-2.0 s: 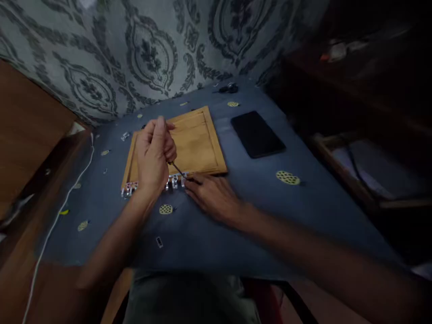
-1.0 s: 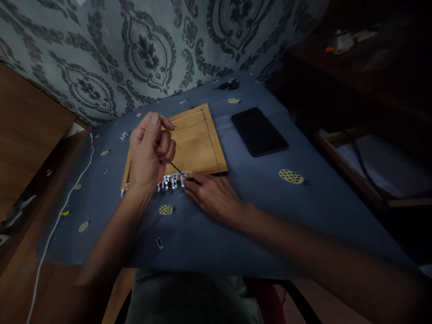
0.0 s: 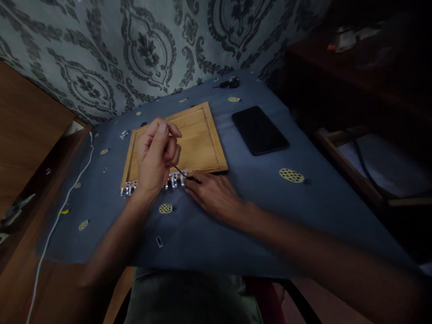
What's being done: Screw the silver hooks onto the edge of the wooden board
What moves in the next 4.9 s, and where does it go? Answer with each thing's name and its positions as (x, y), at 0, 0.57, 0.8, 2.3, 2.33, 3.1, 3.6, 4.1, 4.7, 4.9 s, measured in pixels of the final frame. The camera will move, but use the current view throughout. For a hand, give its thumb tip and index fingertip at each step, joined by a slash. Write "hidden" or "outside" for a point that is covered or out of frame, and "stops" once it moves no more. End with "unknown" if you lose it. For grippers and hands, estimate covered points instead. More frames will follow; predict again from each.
left hand: (174, 113)/(177, 139) (165, 113)/(166, 124) (168, 107)/(170, 128) (156, 103)/(166, 124) (162, 105)/(167, 125) (165, 100)/(178, 132) (158, 97)/(172, 133) (151, 101)/(161, 133) (161, 104)/(169, 133) (144, 96)/(168, 137)

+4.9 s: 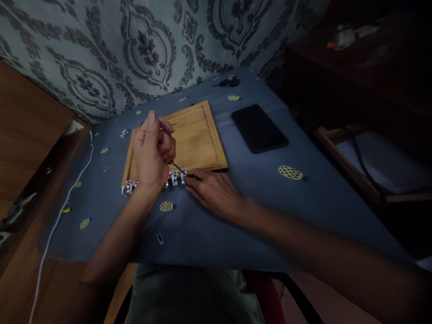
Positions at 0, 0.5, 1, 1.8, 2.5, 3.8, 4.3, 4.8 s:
left hand: (145, 94)/(169, 134) (140, 96)/(162, 129) (159, 90)/(172, 138) (164, 101)/(174, 129) (162, 101)/(169, 134) (153, 105)/(164, 130) (161, 110)/(174, 134) (161, 113)/(169, 128)

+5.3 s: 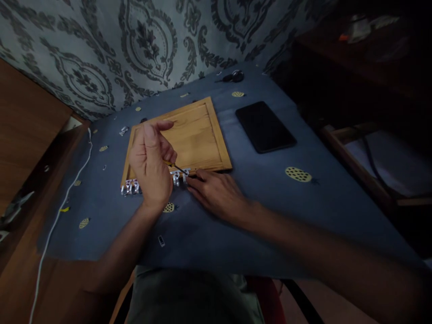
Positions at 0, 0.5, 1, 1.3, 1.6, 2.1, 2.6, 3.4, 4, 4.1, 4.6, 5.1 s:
left hand: (150, 117)/(174, 127) (187, 124)/(200, 128) (164, 113)/(167, 122) (150, 112)/(155, 124) (154, 113)/(157, 125) (160, 121)/(159, 128) (168, 122)/(164, 122) (171, 120)/(168, 124) (194, 135)/(187, 135) (195, 137)/(188, 137) (158, 122)/(152, 124) (155, 119)/(149, 128)

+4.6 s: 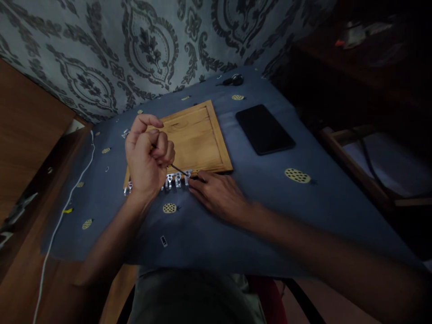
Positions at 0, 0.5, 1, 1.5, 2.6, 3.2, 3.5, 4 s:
yellow-handled screwdriver: (171, 165) (168, 165) (144, 173) hidden hidden (109, 197) (86, 183) (118, 164)
left hand: (163, 125)/(158, 128) (160, 123)/(154, 131) (133, 142)/(129, 151) (116, 154)/(117, 160) (101, 175)/(99, 175) (98, 169)/(95, 171) (69, 167)/(61, 167) (106, 150)/(103, 154)
right hand: (189, 189)/(186, 184) (189, 189)/(187, 184) (191, 190)/(190, 187) (192, 189)/(190, 187) (199, 175)/(205, 190) (197, 173)/(204, 186) (204, 189)/(214, 205) (166, 229)/(175, 243)

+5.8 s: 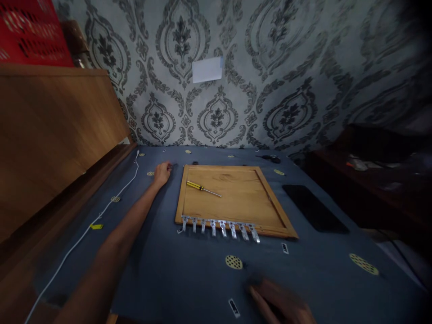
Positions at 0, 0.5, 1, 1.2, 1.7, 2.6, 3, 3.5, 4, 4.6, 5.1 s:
silver hook: (171, 167) (173, 168) (173, 163) (199, 190) (257, 317) (285, 242) (271, 233) (269, 233) (268, 232) (265, 234) (264, 235)

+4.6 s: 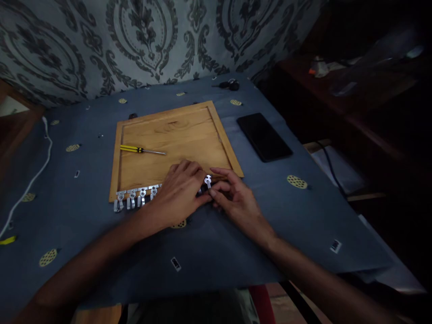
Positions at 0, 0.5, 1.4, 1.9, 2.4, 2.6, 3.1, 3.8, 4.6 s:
right hand: (208, 190)/(207, 170) (223, 185)/(217, 180) (226, 182)/(213, 162) (226, 183)/(212, 165) (228, 184)/(212, 163) (227, 184)/(211, 162) (227, 186)/(212, 165) (225, 186)/(210, 169) (225, 187)/(209, 169)

